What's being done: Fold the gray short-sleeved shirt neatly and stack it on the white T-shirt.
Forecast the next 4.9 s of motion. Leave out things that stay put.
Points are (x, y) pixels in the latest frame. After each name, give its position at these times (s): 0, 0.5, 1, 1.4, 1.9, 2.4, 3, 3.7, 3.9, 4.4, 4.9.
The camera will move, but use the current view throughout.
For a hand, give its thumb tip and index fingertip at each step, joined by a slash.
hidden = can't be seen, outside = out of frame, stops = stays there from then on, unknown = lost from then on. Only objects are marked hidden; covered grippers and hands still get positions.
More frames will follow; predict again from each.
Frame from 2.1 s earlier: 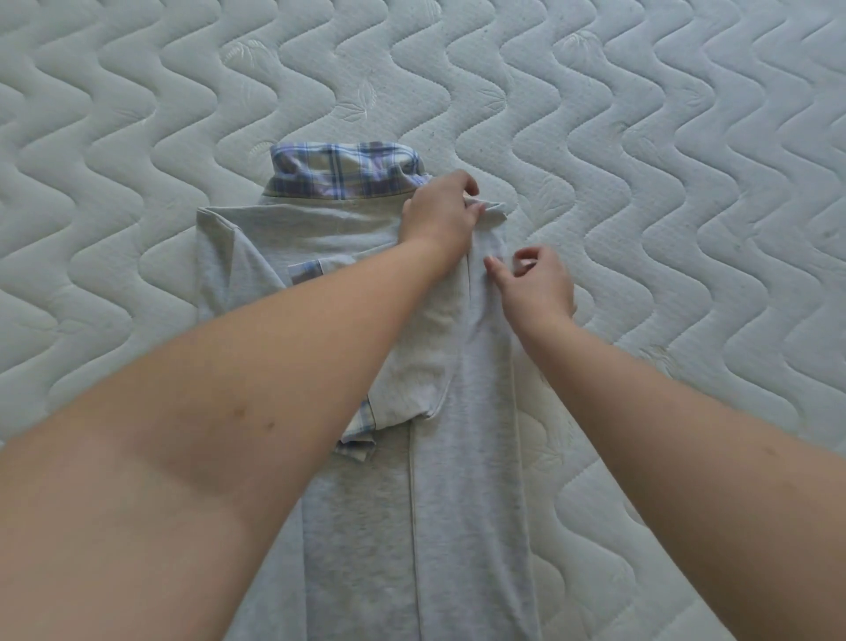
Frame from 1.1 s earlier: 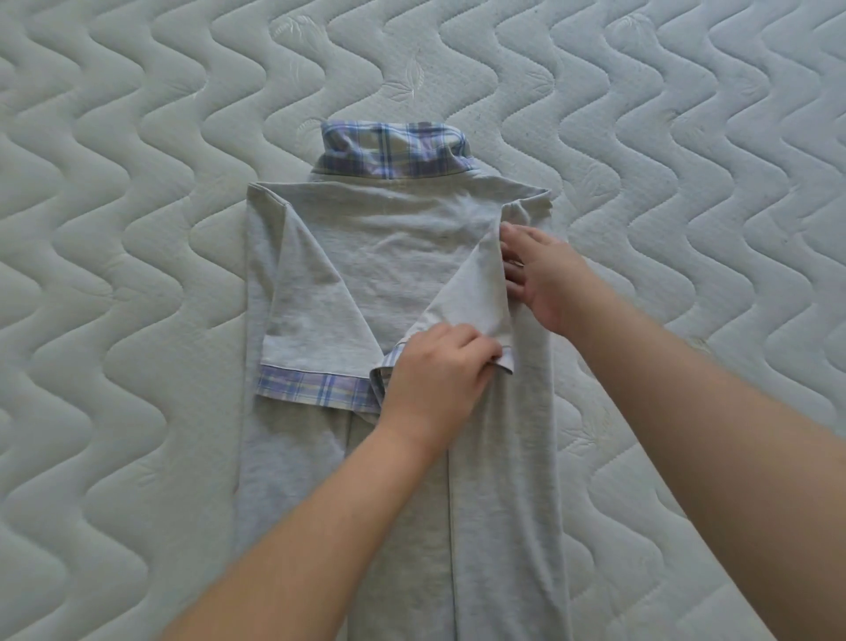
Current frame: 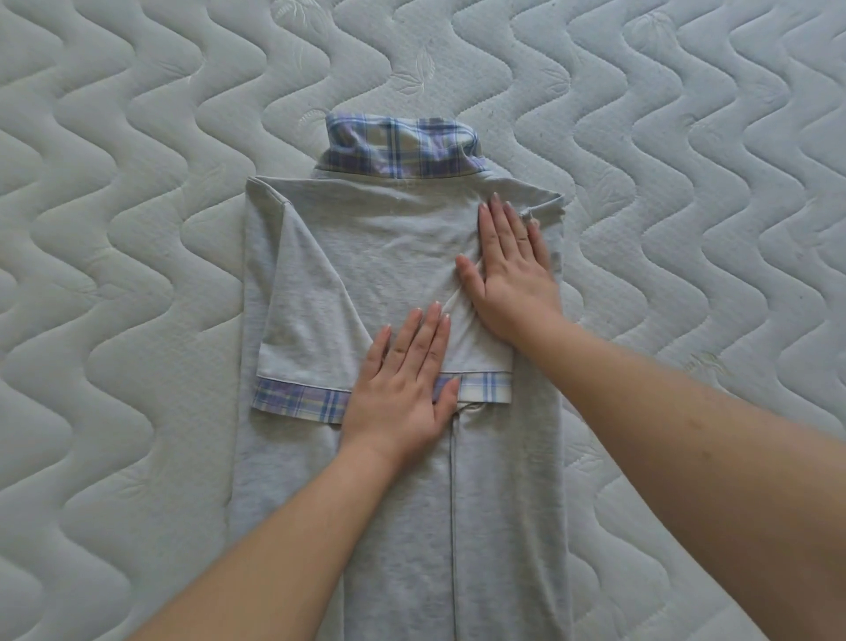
gray short-sleeved shirt with plaid collar: (402, 397) (401, 389) (408, 403) (399, 397) (398, 395) (403, 390) (402, 387) (409, 394) (416, 398) (405, 469) (402, 479)
left hand: (450, 377)/(436, 317) (446, 379)/(441, 320) (424, 336)/(436, 310) (330, 241)/(305, 182) (371, 241)/(364, 183) (471, 292)/(457, 287) (485, 287)/(464, 281) (461, 260)/(450, 281) (470, 265)/(447, 275) (418, 421)/(402, 367) outside
right hand: (461, 254)/(485, 206) (480, 217)/(507, 169) (463, 281)/(475, 234) (325, 334)/(339, 278) (461, 270)/(482, 220) (515, 214)/(518, 217) (536, 210)/(561, 204) (545, 182)/(558, 199) (520, 217)/(561, 212) (518, 447)/(560, 431) outside

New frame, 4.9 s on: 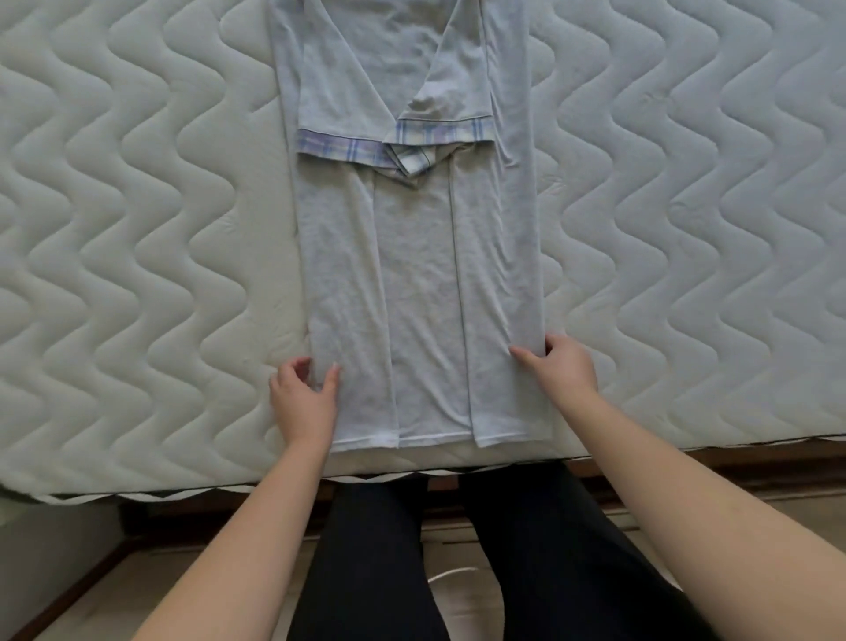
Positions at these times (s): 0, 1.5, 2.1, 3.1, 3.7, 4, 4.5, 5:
gray short-sleeved shirt with plaid collar: (416, 211) (375, 322) (406, 402) (406, 215) (419, 225) (420, 228) (407, 197) outside
left hand: (337, 367)/(309, 364) (243, 525)/(264, 489) (248, 563)/(259, 532) (297, 98)/(317, 104) (343, 114)/(332, 101) (353, 142)/(335, 123) (332, 120)/(333, 104) outside
right hand: (511, 346)/(525, 347) (672, 526)/(674, 519) (661, 554)/(652, 523) (503, 81)/(479, 88) (463, 78)/(464, 73) (452, 121)/(473, 92) (492, 101)/(513, 73) outside

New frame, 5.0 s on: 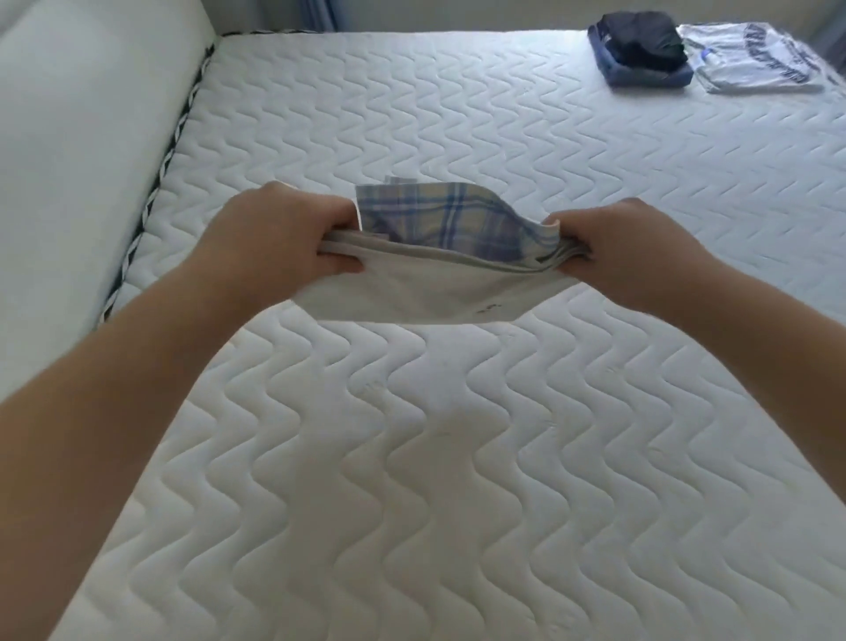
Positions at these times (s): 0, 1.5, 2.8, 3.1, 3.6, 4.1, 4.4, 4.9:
gray short-sleeved shirt with plaid collar: (443, 264) (440, 405) (436, 404) (437, 402) (436, 406) (439, 405) stops
left hand: (357, 261)/(349, 238) (355, 468)/(346, 467) (386, 485)/(387, 488) (390, 490)/(389, 479) (398, 471)/(393, 455) (471, 470)/(483, 435) (469, 439)/(478, 437) (469, 425)/(453, 425)
right hand: (558, 258)/(541, 257) (531, 458)/(540, 461) (412, 429)/(413, 424) (401, 417)/(404, 414) (479, 426)/(476, 424) (500, 459)/(504, 455) (493, 462)/(494, 445) (487, 445)/(494, 445)

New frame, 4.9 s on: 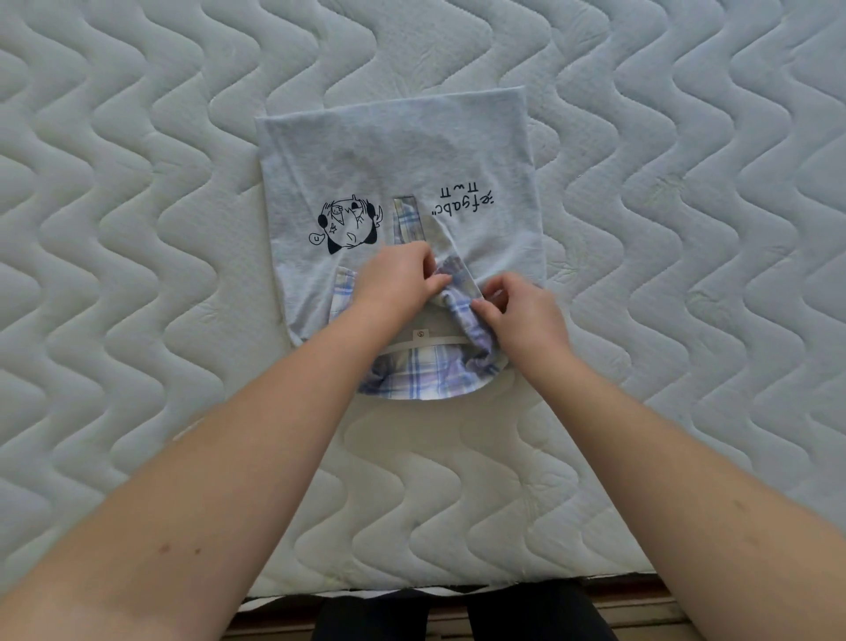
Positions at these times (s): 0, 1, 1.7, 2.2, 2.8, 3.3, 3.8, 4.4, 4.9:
gray short-sleeved shirt with plaid collar: (406, 238) (404, 247) (402, 255) (400, 248) (400, 249) (403, 247) (406, 248) (405, 240) (405, 238)
left hand: (448, 272)/(427, 272) (388, 316)/(386, 301) (367, 367)/(360, 376) (351, 353)/(340, 334) (366, 347)/(371, 374) (361, 365)/(341, 365) (373, 350)/(376, 338) (409, 336)/(388, 290) (303, 322)/(287, 336)
right hand: (472, 299)/(482, 297) (427, 301)/(420, 286) (472, 349)/(483, 351) (500, 315)/(483, 310) (469, 348)/(474, 378) (497, 356)/(498, 359) (463, 333)/(445, 298) (435, 352)/(447, 300) (518, 298)/(540, 313)

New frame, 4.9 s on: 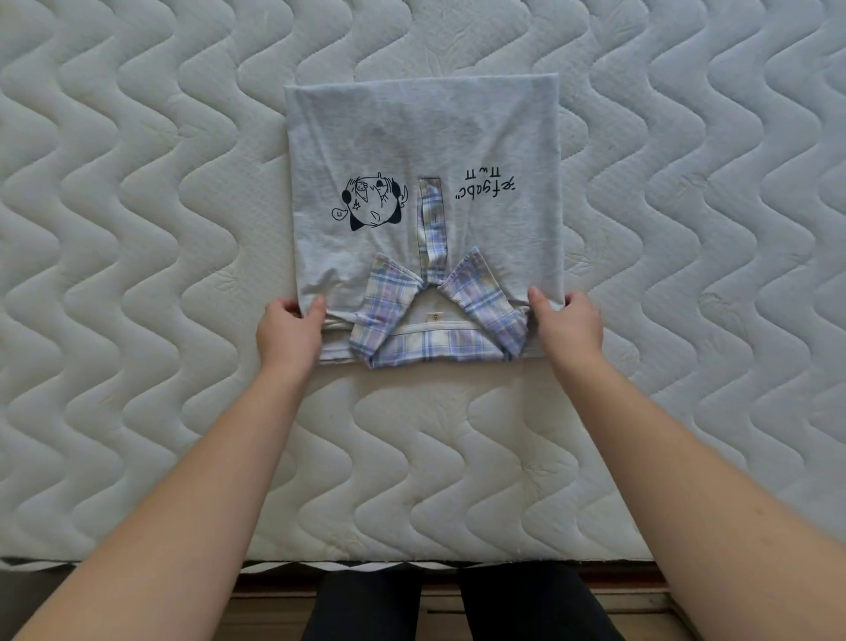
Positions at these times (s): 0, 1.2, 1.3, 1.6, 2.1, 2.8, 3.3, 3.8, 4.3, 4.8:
gray short-sleeved shirt with plaid collar: (427, 219) (643, 340) (656, 347) (666, 351) (673, 355) (680, 384) outside hidden hidden hidden
left hand: (319, 297)/(302, 310) (651, 479)/(654, 491) (668, 499)/(662, 525) (697, 462)/(690, 462) (730, 307)/(750, 260) (727, 312)/(707, 293) (727, 344)/(725, 339) outside/(839, 503) unknown
right hand: (533, 288)/(553, 305) (767, 305)/(773, 291) (774, 326)/(791, 306) (734, 439)/(739, 429) (643, 463)/(626, 458) (690, 472)/(661, 459) (832, 511)/(822, 483) unknown

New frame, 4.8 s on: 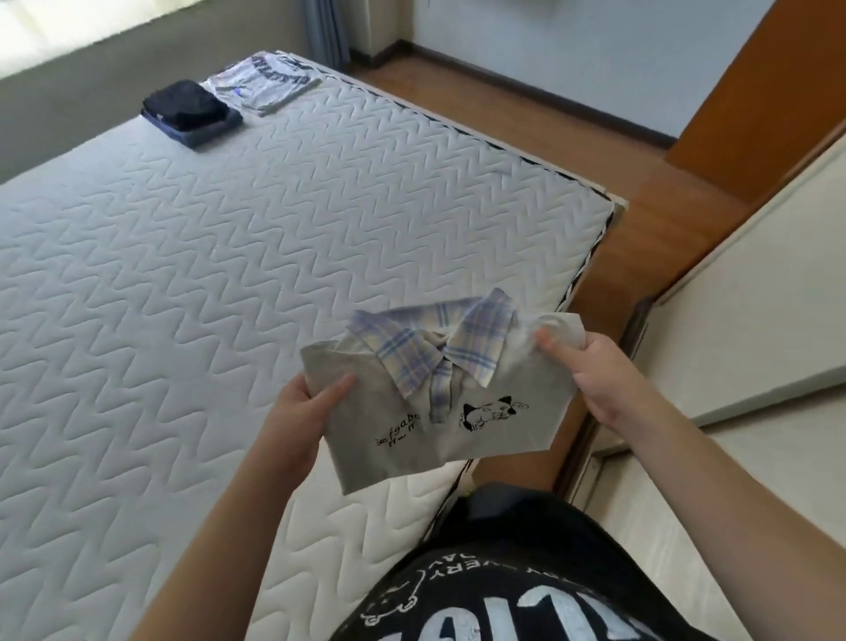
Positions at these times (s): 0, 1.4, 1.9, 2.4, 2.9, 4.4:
gray short-sleeved shirt with plaid collar: (443, 390) (643, 170) (669, 110) (688, 75) (673, 38) outside
left hand: (354, 369)/(357, 368) (565, 171)/(564, 169) (603, 121)/(607, 117) (636, 93)/(636, 93) (634, 63)/(631, 63) outside
right hand: (536, 332)/(525, 347) (680, 190)/(676, 209) (705, 137)/(697, 161) (694, 100)/(700, 110) (672, 58)/(667, 63) outside

